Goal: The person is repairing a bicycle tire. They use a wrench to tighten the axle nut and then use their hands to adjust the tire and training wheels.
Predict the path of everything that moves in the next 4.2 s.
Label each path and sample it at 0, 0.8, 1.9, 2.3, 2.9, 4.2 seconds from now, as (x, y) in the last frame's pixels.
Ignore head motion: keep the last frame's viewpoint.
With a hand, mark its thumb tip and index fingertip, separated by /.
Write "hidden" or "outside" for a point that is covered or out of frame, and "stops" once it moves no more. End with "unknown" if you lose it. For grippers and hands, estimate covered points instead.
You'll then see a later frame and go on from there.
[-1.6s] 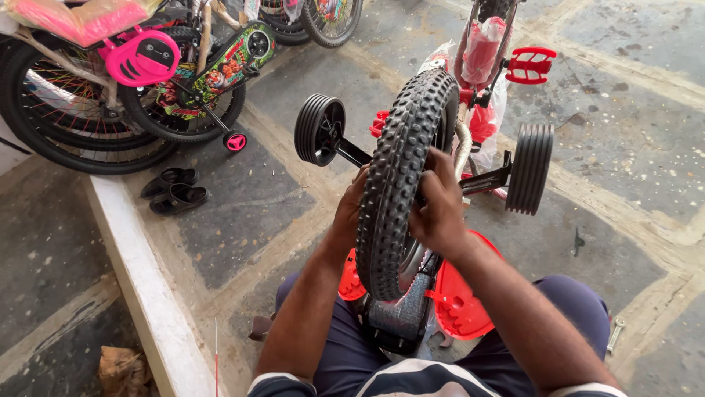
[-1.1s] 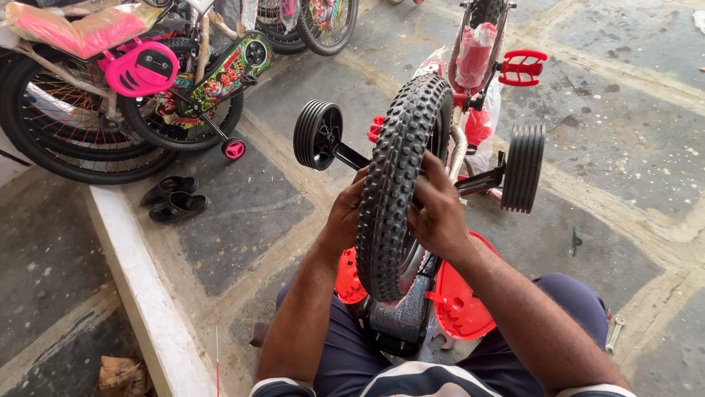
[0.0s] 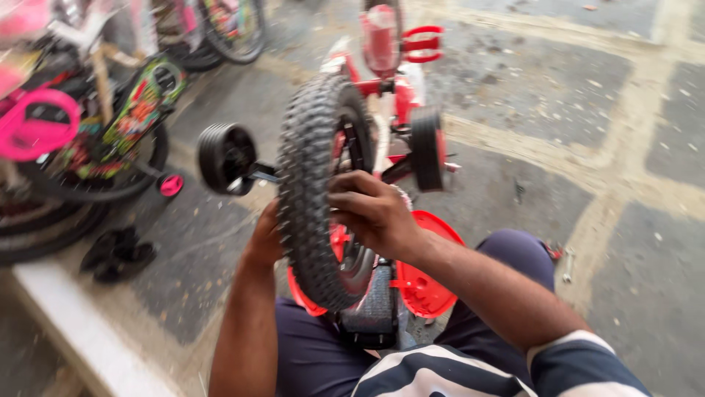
black knobby bicycle wheel: (325, 193) (328, 189) (331, 183) (330, 181) (329, 189) (327, 177)
left hand: (303, 213)/(316, 202) (294, 210)/(308, 201) (320, 202)/(334, 192) (285, 251)/(283, 221) (333, 275)/(296, 227) (331, 262)/(283, 217)
right hand: (336, 221)/(331, 201) (317, 204)/(320, 183) (318, 220)/(306, 199) (311, 192)/(313, 173) (333, 205)/(335, 192) (340, 248)/(335, 231)

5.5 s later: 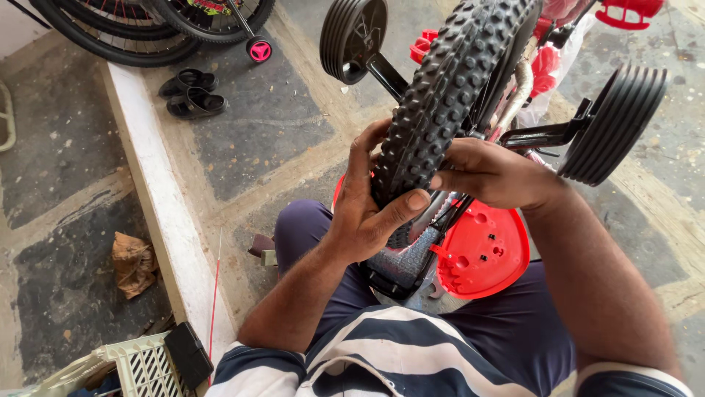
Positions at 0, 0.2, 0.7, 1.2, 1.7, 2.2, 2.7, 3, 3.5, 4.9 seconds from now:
black knobby bicycle wheel: (449, 110) (447, 109) (443, 106) (449, 111) (447, 116) (451, 110) (440, 117) (436, 119) (432, 123) (439, 114)
left hand: (419, 196)/(387, 122) (420, 195)/(388, 121) (416, 192)/(386, 119) (421, 192)/(390, 121) (403, 204)/(374, 123) (422, 190)/(398, 122) (415, 196)/(396, 123) (370, 165)/(395, 136) (390, 160)/(407, 145) (391, 210)/(371, 123)
right hand: (429, 184)/(411, 171) (432, 176)/(430, 152) (430, 183)/(434, 168) (430, 183)/(418, 160) (435, 165)/(443, 129) (429, 176)/(436, 160) (415, 178)/(410, 151) (414, 167)/(418, 158) (411, 175)/(420, 158) (420, 166)/(422, 165)

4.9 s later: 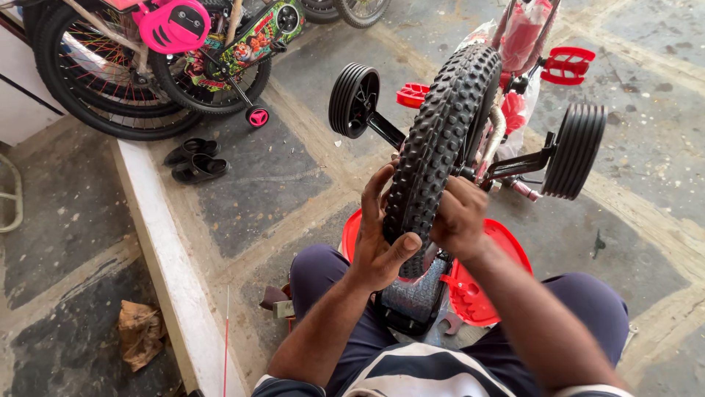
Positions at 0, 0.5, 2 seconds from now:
black knobby bicycle wheel: (441, 154) (446, 152) (435, 192)
left hand: (413, 239)/(384, 167) (445, 215)/(418, 141) (391, 244)/(405, 225)
right hand: (428, 200)/(430, 199) (436, 232)/(439, 220) (458, 242)/(479, 235)

